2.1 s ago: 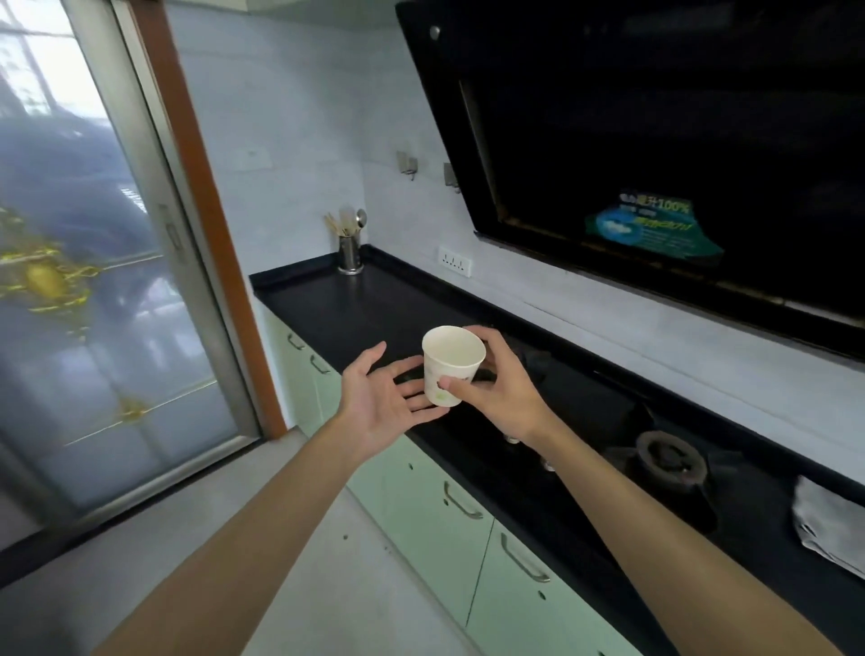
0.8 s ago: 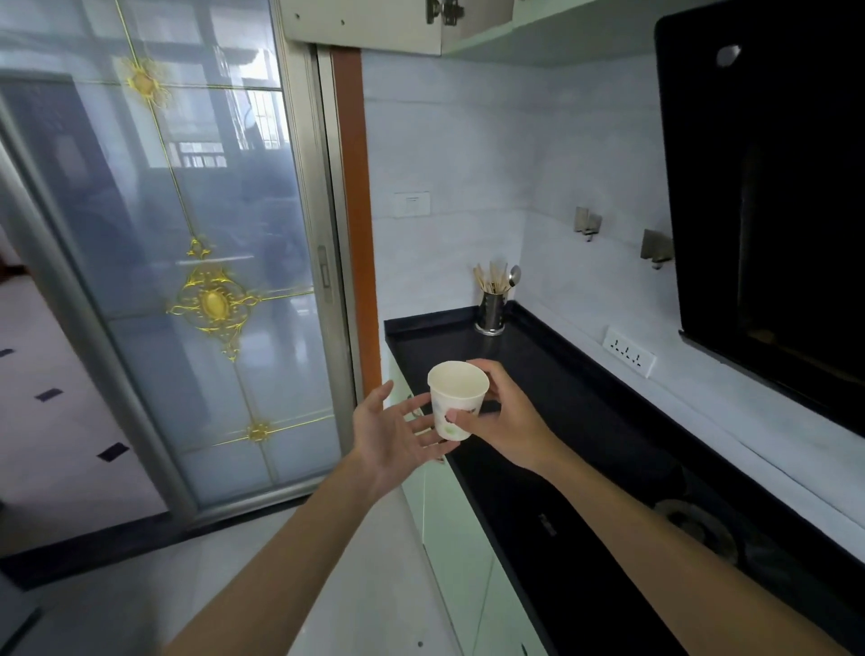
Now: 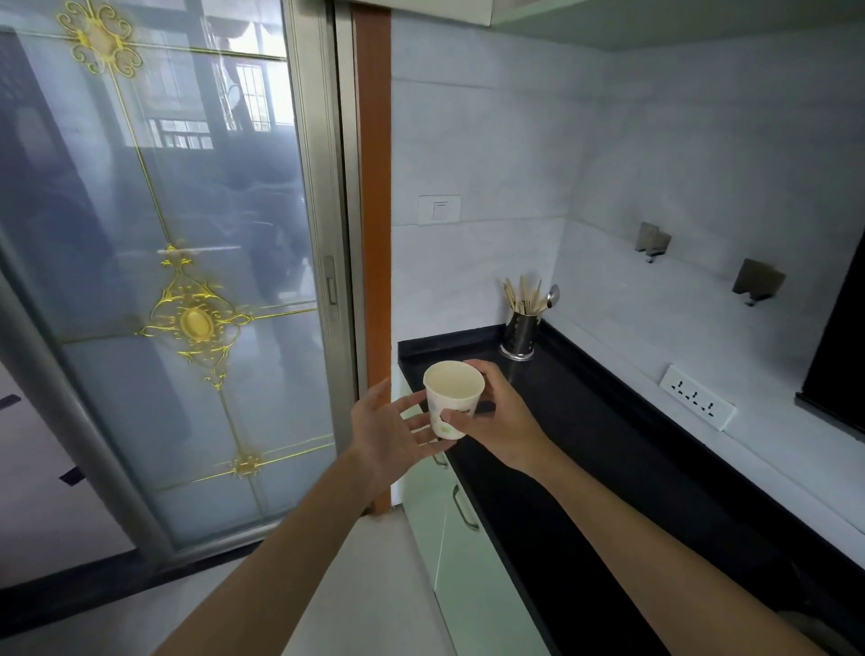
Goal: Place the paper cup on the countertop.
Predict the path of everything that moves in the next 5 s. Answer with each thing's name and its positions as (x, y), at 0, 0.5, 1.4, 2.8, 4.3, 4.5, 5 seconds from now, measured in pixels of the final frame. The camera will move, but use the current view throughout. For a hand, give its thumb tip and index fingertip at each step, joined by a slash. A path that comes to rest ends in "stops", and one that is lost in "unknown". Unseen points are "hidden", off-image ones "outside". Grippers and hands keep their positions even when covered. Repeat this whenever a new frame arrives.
white paper cup: (453, 396) (419, 348) (469, 303) (550, 374) (534, 414) stops
left hand: (393, 380)/(431, 394) (377, 335)/(409, 354) (440, 297)/(460, 318) (542, 374)/(552, 397) (524, 401)/(529, 420) (531, 401)/(535, 408) (561, 354)/(579, 344)
right hand: (442, 417)/(458, 366) (412, 366)/(428, 326) (463, 318)/(477, 293) (538, 392)/(569, 389) (515, 432)/(550, 428) (517, 435)/(557, 435) (576, 378)/(615, 378)

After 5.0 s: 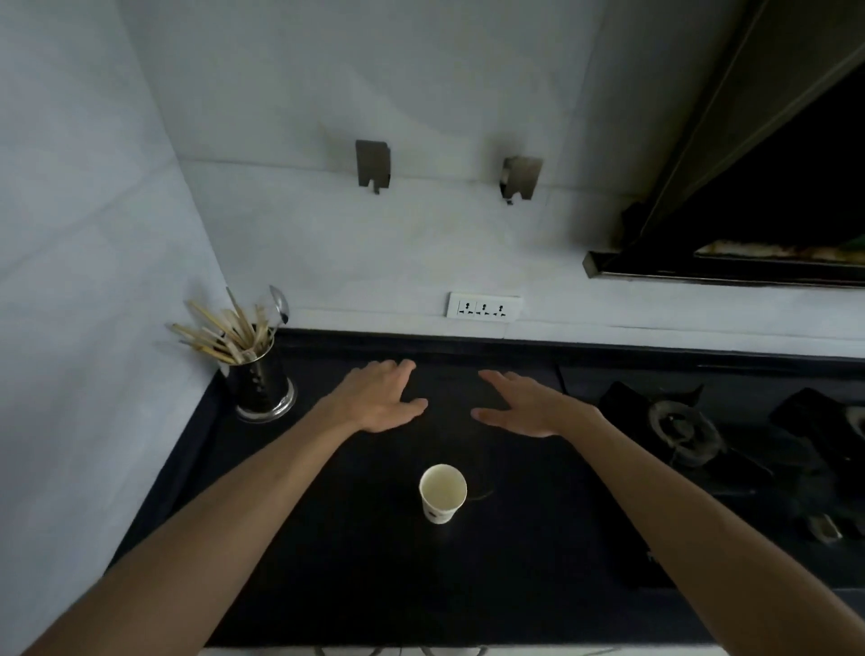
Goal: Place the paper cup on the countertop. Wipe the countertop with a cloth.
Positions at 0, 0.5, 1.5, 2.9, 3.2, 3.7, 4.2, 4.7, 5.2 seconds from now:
left hand: (427, 399)/(415, 360) (495, 353)/(485, 314) outside outside outside outside outside outside outside
right hand: (470, 412)/(480, 367) (540, 376)/(552, 319) outside outside outside outside outside outside outside

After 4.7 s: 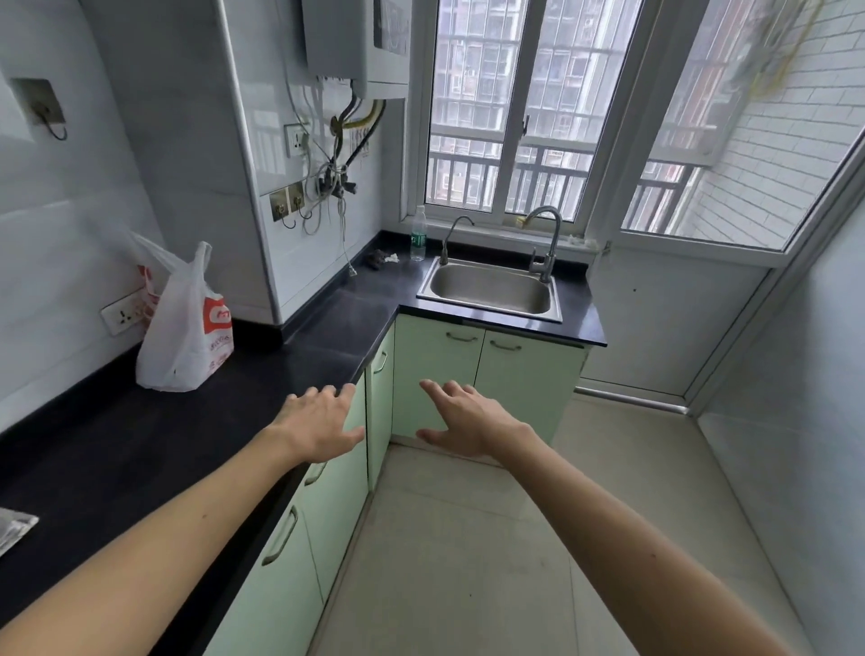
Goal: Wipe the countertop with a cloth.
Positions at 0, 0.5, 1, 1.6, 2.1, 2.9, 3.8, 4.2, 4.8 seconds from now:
folded light grey cloth: (13, 527) (13, 527) (13, 527) (13, 527) (13, 527) (13, 527) outside (42, 572) (169, 454)
left hand: (363, 423)/(348, 382) (321, 353)/(307, 323) (212, 354)/(188, 339) (99, 423)/(47, 427) (43, 552)/outside (87, 610)/(19, 623) (92, 618)/(26, 618) (92, 619)/(34, 631) (90, 617)/(28, 624)
right hand: (418, 431)/(423, 376) (370, 354)/(374, 313) (271, 340)/(264, 305) (159, 390)/(125, 365) (82, 497)/(33, 482) (66, 554)/(34, 538) outside outside (121, 474)/(100, 456)

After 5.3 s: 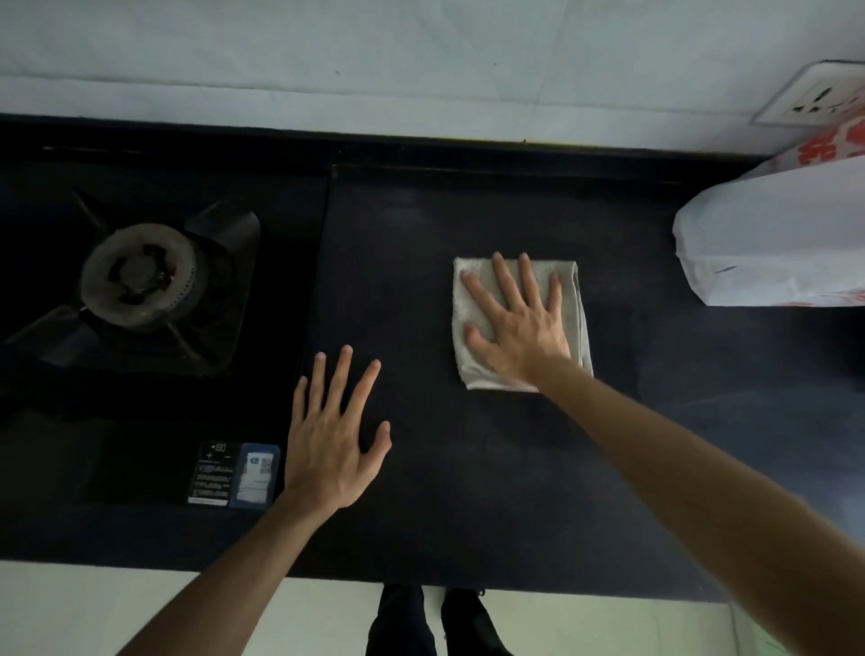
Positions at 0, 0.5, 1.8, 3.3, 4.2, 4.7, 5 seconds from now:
folded light grey cloth: (520, 325) (512, 447) (565, 348) (616, 304) (550, 314) (528, 493) (472, 339)
right hand: (468, 325)/(472, 272) (452, 448)/(458, 385) (509, 341)/(524, 288) (568, 299)/(580, 250) (503, 310)/(512, 259) (469, 490)/(486, 420) (420, 340)/(425, 285)

